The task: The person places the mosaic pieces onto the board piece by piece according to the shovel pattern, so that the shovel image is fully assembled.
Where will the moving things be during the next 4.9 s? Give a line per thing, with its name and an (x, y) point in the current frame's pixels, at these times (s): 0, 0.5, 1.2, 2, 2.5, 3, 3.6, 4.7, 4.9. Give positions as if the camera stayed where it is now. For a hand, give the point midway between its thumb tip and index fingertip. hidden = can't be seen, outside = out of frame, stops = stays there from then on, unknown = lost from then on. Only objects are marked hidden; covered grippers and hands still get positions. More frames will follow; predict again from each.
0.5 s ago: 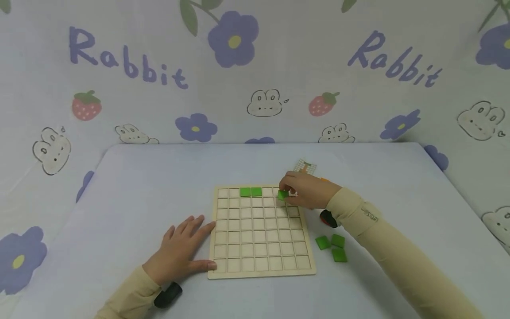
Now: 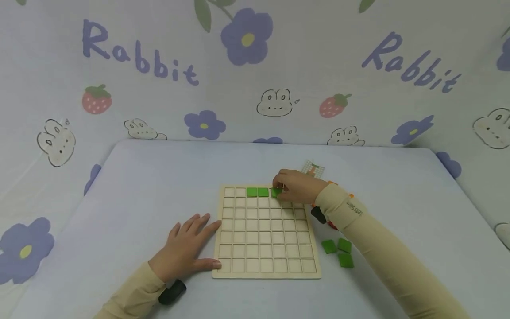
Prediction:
orange square tile: (352, 197) (352, 197) (352, 197) (350, 197) (349, 197) (350, 198) (347, 194) (269, 196) (265, 197)
right hand: (278, 191) (275, 191) (276, 191) (323, 186) (345, 197) (345, 198) (342, 195) (271, 196) (266, 197)

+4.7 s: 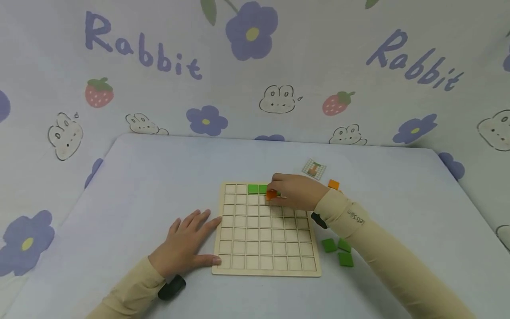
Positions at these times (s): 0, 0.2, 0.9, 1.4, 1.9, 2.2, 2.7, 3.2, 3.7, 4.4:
orange square tile: (334, 184) (334, 184) (334, 184) (334, 184) (333, 184) (333, 183) (332, 182) (333, 182) (333, 183) (311, 183)
right hand: (273, 195) (268, 196) (266, 198) (267, 198) (289, 187) (313, 181) (328, 183) (328, 184) (329, 183) (310, 185)

